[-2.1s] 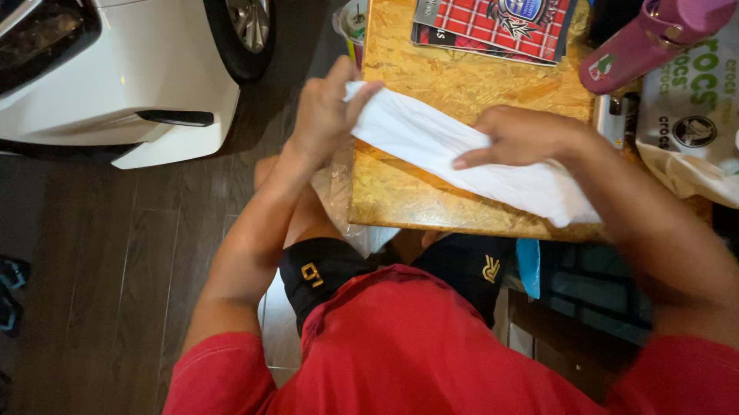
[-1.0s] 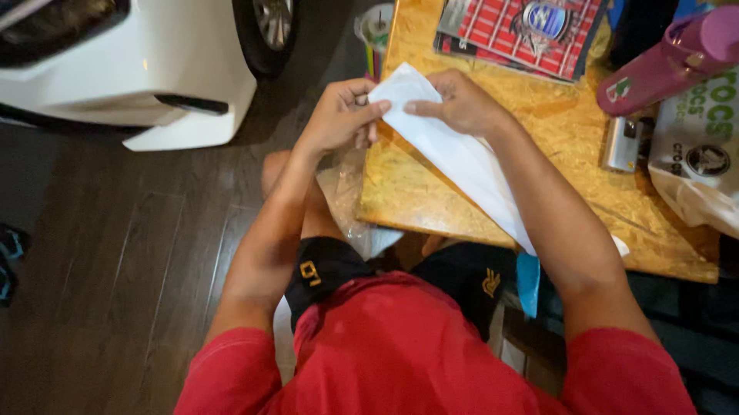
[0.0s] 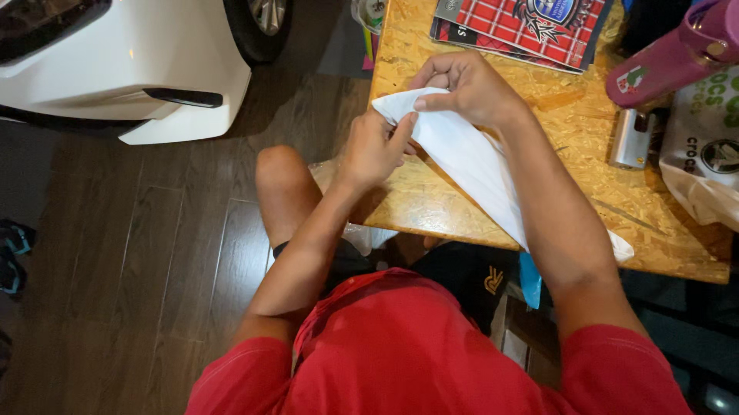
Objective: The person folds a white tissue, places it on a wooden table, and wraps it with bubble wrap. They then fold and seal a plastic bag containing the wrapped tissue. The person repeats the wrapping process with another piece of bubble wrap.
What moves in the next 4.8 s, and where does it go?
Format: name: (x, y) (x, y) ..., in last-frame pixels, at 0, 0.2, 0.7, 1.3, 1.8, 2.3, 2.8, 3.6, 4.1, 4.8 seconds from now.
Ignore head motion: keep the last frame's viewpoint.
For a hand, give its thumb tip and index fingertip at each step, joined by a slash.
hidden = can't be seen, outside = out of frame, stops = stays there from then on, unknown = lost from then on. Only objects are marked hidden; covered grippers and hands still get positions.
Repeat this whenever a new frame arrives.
white tissue-like sheet: (468, 159) (472, 161) (483, 166) (476, 161) (476, 152) (476, 142) (478, 142) (489, 161) (461, 151) (463, 152)
left hand: (414, 117)/(413, 121) (417, 118)/(408, 100) (455, 140)/(432, 108) (431, 126)/(432, 92) (440, 129)/(448, 99) (452, 117)/(446, 102) (452, 111)/(439, 111) (449, 131)/(450, 127) (413, 116)/(408, 121) (437, 132)/(437, 117)
right hand: (417, 107)/(415, 93) (430, 105)/(427, 93) (448, 106)/(437, 91) (429, 83)/(445, 94) (451, 102)/(445, 85) (451, 75)/(453, 53) (451, 112)/(443, 99) (473, 133)/(455, 94) (450, 134)/(445, 110) (447, 121)/(441, 96)

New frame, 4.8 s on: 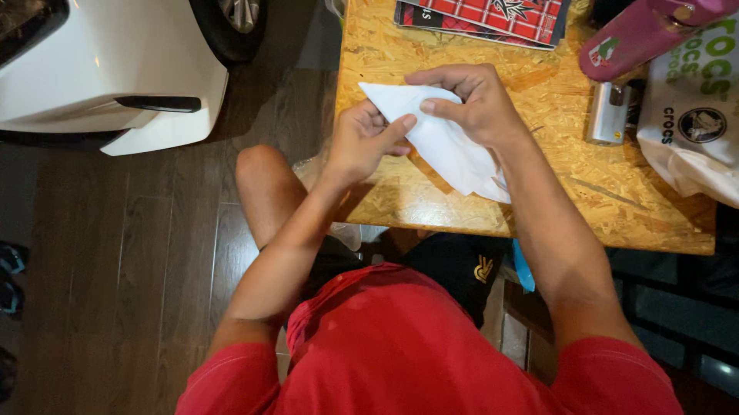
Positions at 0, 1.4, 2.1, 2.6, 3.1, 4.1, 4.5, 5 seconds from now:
white tissue-like sheet: (441, 136) (419, 116) (402, 125) (408, 123) (393, 128) (403, 118) (400, 124) (397, 116)
left hand: (412, 117)/(412, 102) (413, 110)/(395, 106) (390, 109)/(384, 99) (390, 127)/(374, 125) (382, 128)/(371, 124) (391, 121)/(384, 119) stops
right hand: (422, 106)/(413, 81) (394, 139)/(396, 100) (411, 134)/(412, 128) (418, 129)/(410, 102) (397, 127)/(398, 119) (402, 130)/(404, 116) (407, 119)/(406, 117) (399, 117)/(394, 93)

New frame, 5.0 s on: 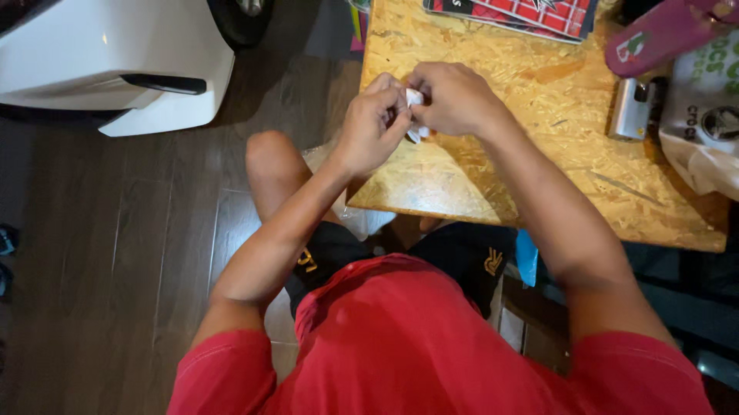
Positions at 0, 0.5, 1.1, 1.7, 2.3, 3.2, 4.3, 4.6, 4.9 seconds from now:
white tissue-like sheet: (415, 110) (434, 87) (439, 122) (444, 122) (450, 148) hidden hidden outside outside
clear plastic bag: (318, 159) (318, 159) (318, 159) (318, 159) (318, 159) (345, 180) (334, 231) (357, 85) (424, 77)
left hand: (408, 111)/(400, 113) (437, 113)/(428, 103) (439, 145)/(435, 98) (445, 148)/(445, 102) (462, 157)/(436, 129) (342, 154)/(313, 140) (290, 142)/(306, 149) (263, 94)/(330, 78) (358, 84)/(380, 62)
right hand: (416, 111)/(412, 87) (436, 96)/(438, 73) (459, 130)/(459, 119) (459, 129)/(451, 111) (431, 151)/(439, 162) unknown

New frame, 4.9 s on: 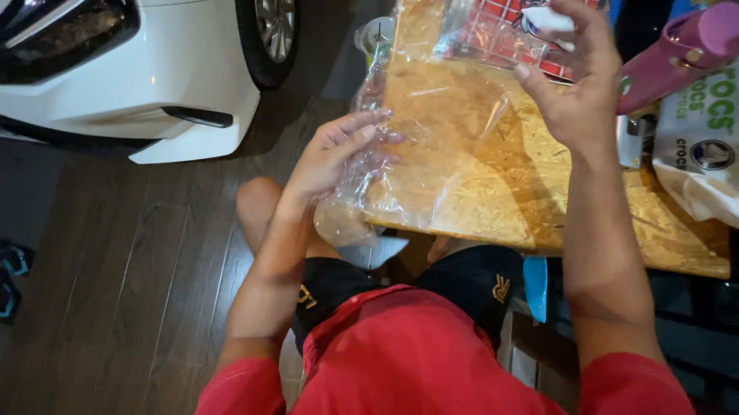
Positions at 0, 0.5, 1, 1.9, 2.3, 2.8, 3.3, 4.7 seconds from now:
clear plastic bag: (427, 127) (462, 144) (431, 152) (436, 143) (437, 148) (450, 131) (457, 133) (581, 69)
left hand: (368, 130)/(388, 111) (372, 150)/(388, 141) (330, 159)/(340, 153) (323, 146)/(330, 141) (328, 142)/(335, 137) (454, 134)/(448, 91) (500, 182)/(496, 124) outside
right hand: (518, 69)/(545, 16) (534, 58)/(541, 49) (618, 114)/(563, 136) (579, 145)/(585, 147) (594, 153)/(590, 149) (554, 173)/(573, 142) (556, 190)/(574, 158) outside

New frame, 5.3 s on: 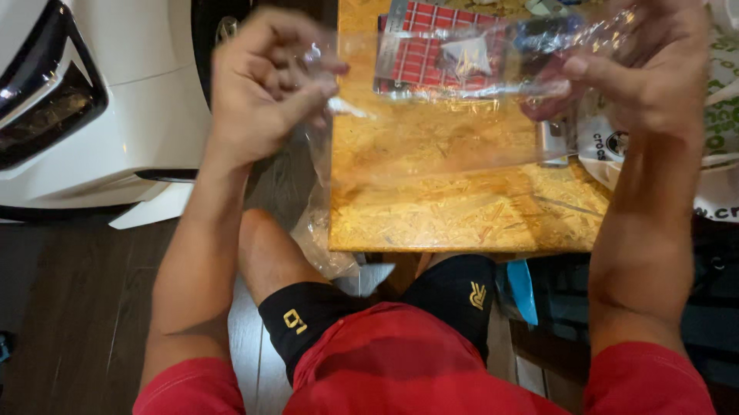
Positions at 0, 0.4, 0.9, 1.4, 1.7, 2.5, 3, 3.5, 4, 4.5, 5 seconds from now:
clear plastic bag: (462, 98) (485, 116) (428, 182) (463, 161) (432, 139) (454, 153) (417, 165) (420, 187) (403, 204) (408, 193) (395, 204)
left hand: (321, 74)/(303, 71) (331, 181)/(338, 163) (343, 208)/(364, 177) (334, 205)/(346, 179) (322, 147)/(327, 145) (333, 127)/(329, 114) (318, 153)/(322, 141) (301, 157)/(313, 152) (317, 167)/(320, 153) (318, 175)/(320, 156) (316, 179)/(319, 159)
right hand: (615, 45)/(584, 52) (590, 98)/(587, 65) (499, 198)/(490, 182) (535, 150)/(526, 153) (538, 108)/(532, 113) (522, 81)/(517, 87) (512, 143)/(507, 137) (511, 145)/(503, 143) (493, 176)/(493, 155) (500, 162)/(511, 156) (502, 222)/(479, 206)

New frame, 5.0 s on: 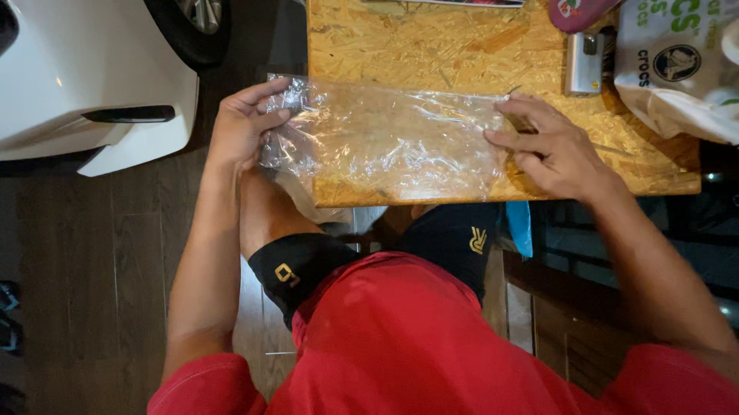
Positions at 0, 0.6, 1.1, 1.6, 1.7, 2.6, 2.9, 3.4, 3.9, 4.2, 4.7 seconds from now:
clear plastic bag: (387, 138) (379, 115) (407, 91) (410, 16) outside (406, 87) (411, 84) (407, 92) stops
left hand: (287, 111)/(288, 83) (279, 125)/(262, 78) (272, 151)/(239, 84) (368, 27)/(381, 8) (364, 3)/outside (368, 105)/(345, 49) (376, 102)/(392, 59) (407, 124)/(403, 58) (414, 115)/(410, 61) (415, 119)/(411, 62) (416, 117)/(414, 55)
right hand: (515, 155)/(489, 137) (502, 119)/(505, 83) (522, 73)/(524, 75) outside outside (435, 101)/(444, 77) (425, 118)/(451, 31) (409, 129)/(417, 63) (410, 131)/(421, 66) (411, 131)/(423, 66) (420, 159)/(426, 74)

